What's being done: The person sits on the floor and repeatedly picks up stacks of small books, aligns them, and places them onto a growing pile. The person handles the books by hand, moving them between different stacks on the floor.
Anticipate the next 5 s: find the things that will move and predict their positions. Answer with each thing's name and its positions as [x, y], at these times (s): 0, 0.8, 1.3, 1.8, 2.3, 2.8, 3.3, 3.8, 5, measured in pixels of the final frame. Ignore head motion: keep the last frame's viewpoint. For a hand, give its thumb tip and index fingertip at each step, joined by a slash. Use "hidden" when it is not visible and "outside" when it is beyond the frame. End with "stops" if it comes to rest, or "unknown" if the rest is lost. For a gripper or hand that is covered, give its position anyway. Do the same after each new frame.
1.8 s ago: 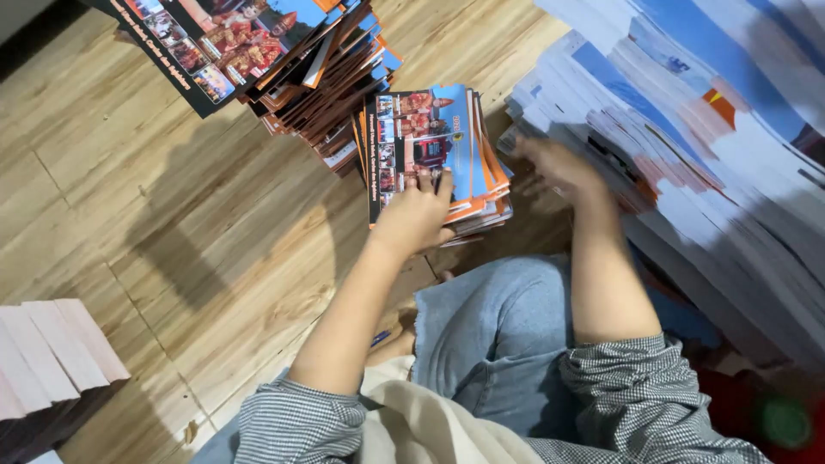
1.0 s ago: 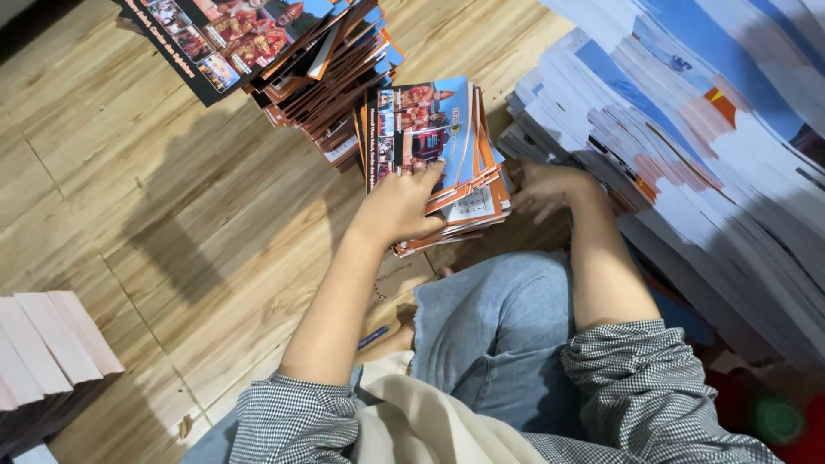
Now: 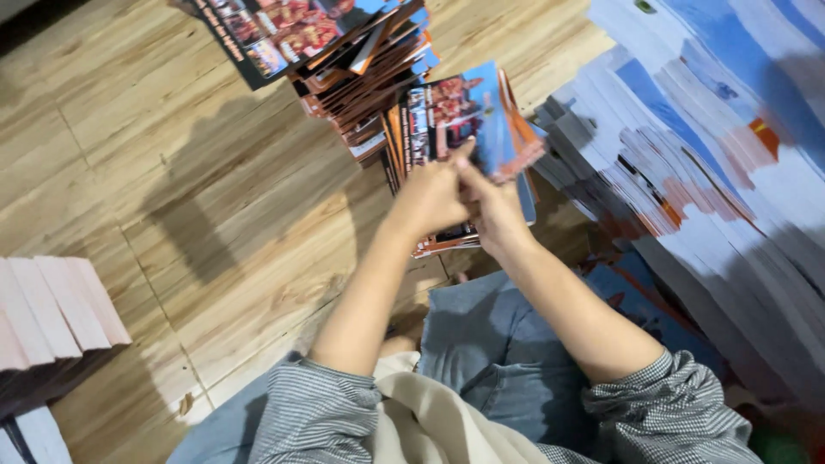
stack of blue and orange booklets: [467, 126] [378, 259] [218, 304] [247, 318] [255, 289] [231, 322] [206, 331] [218, 329] [224, 326]
left hand: [471, 205]/[477, 149] [193, 264]/[162, 233] [165, 345]/[125, 332] [220, 355]/[152, 335] [233, 319]/[214, 318] [209, 364]/[157, 343] [154, 353]/[132, 342] [167, 352]/[146, 339] [215, 369]/[138, 344]
right hand: [454, 154]/[463, 150] [428, 230]/[425, 199] [278, 294]/[269, 249] [284, 315]/[288, 249] [285, 303]/[297, 246] [261, 319]/[275, 263] [245, 295]/[250, 272] [247, 295]/[256, 259] [257, 314]/[265, 250]

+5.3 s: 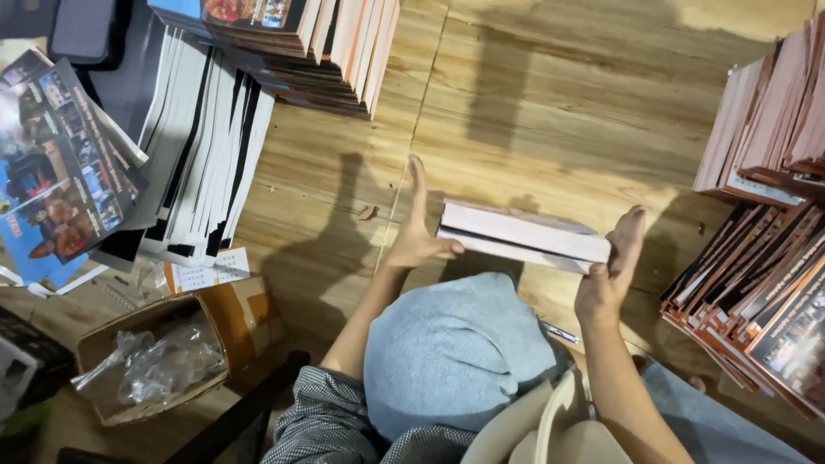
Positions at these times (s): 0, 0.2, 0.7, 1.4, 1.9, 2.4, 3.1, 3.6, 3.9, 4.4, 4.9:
stack of blue and orange booklets: [522, 236] [522, 238] [522, 226] [522, 236] [529, 224] [524, 214] [519, 226] [519, 221] [510, 228] [497, 230] [510, 225]
left hand: [477, 261]/[440, 167] [463, 254]/[442, 160] [462, 234]/[439, 160] [456, 247]/[463, 199] [477, 243]/[441, 171] [484, 224]/[463, 196] [477, 235]/[454, 205] [477, 238]/[446, 200] [466, 244]/[441, 210] [461, 243]/[448, 212] [461, 237]/[466, 203]
right hand: [575, 254]/[610, 228] [608, 252]/[613, 206] [644, 247]/[604, 214] [541, 254]/[618, 226] [542, 252]/[615, 210] [539, 238]/[590, 220] [533, 255]/[569, 227] [537, 260]/[548, 253] [528, 263]/[544, 252] [520, 270]/[544, 228] [525, 254]/[559, 227]

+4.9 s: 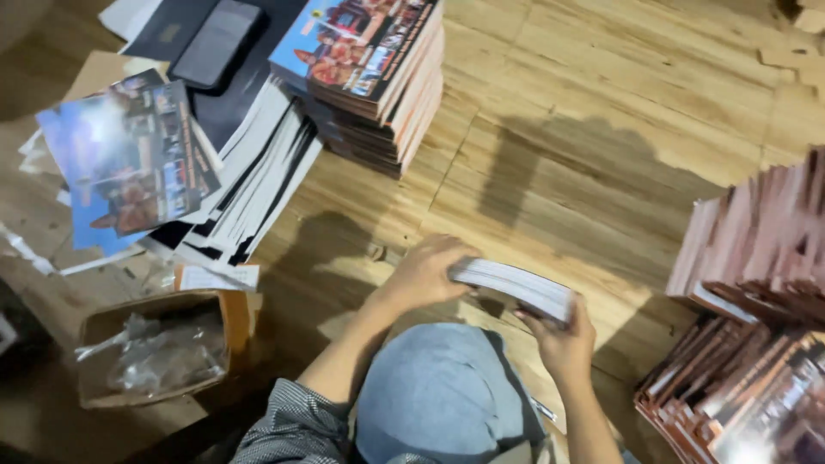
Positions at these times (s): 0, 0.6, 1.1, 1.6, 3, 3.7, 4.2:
left hand: [469, 287]/[479, 258] [480, 298]/[465, 264] [479, 300]/[464, 267] [525, 332]/[543, 261] [507, 318]/[506, 284] [508, 311]/[521, 276] [503, 314]/[525, 274]
right hand: [520, 315]/[552, 297] [490, 308]/[501, 299] [489, 302]/[497, 305] [499, 307]/[509, 301] [562, 259]/[536, 302] [597, 309]/[583, 292] [501, 326]/[516, 315]

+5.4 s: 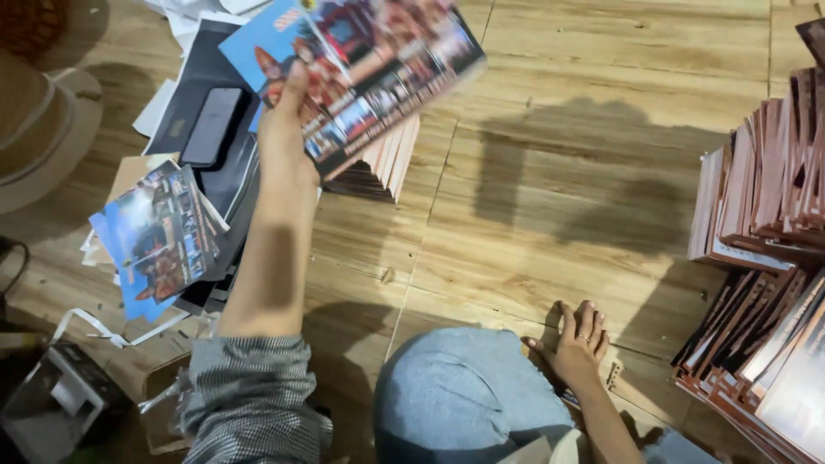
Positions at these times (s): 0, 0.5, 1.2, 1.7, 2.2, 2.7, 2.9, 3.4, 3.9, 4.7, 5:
stack of blue and orange booklets: [355, 71] [295, 66] [293, 84] [289, 90] [289, 96] [291, 98] [292, 95] [293, 96] [307, 85] [296, 92] [294, 91]
left hand: [299, 66]/[302, 68] [261, 74]/[275, 83] [269, 83]/[285, 92] [271, 87]/[285, 96] [277, 90]/[284, 103] [280, 88]/[288, 100] [279, 88]/[289, 97] [255, 89]/[272, 98] [256, 115]/[273, 128] [284, 127]/[261, 137] [278, 129]/[256, 138]

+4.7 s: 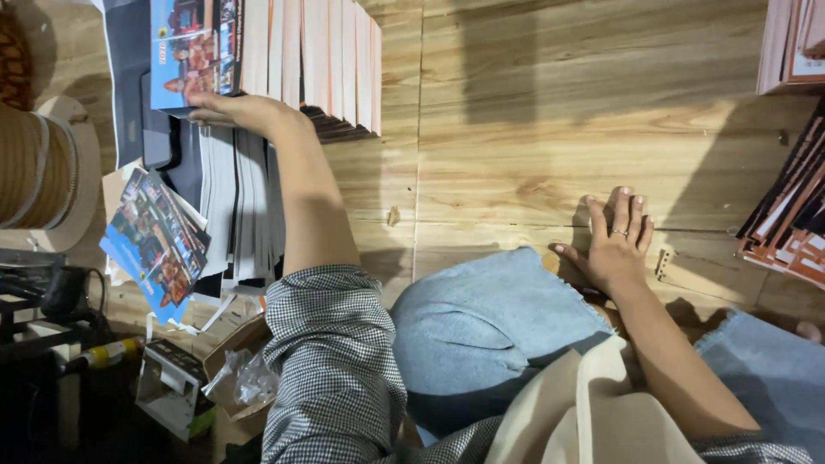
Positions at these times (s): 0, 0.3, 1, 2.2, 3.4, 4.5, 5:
stack of blue and orange booklets: outside outside outside outside outside [496, 221] [518, 212]
left hand: [196, 96]/[192, 113] [195, 99]/[193, 116] [239, 102]/[199, 115] outside outside [461, 241]/[443, 175] [463, 250]/[441, 216]
right hand: [557, 247]/[590, 197] [557, 246]/[590, 198] outside outside outside [582, 240]/[568, 207] [571, 246]/[650, 163]

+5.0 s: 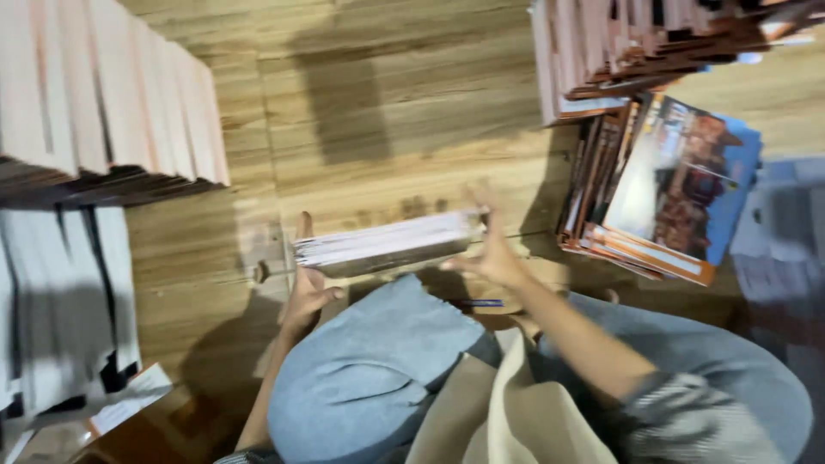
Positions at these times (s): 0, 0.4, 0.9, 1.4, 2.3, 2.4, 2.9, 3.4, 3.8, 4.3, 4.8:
stack of blue and orange booklets: [387, 242] [369, 225] [370, 201] [342, 246] [361, 214] [365, 199] [369, 203] [369, 183] [355, 244] [338, 250] [357, 242]
left hand: [341, 291]/[311, 260] [338, 259]/[319, 245] [330, 224]/[301, 207] [300, 246]/[259, 211] [331, 246]/[284, 190] [333, 239]/[291, 196] [337, 236]/[310, 204] [318, 241]/[292, 213] [316, 283]/[268, 241] [330, 276]/[247, 226] [339, 289]/[264, 212]
right hand: [440, 267]/[484, 185] [402, 256]/[450, 188] [418, 218]/[452, 179] [405, 231]/[431, 188] [401, 240]/[435, 178] [397, 236]/[437, 180] [404, 234]/[435, 183] [429, 220]/[454, 162] [413, 254]/[441, 199] [404, 263]/[425, 180] [456, 219]/[444, 174]

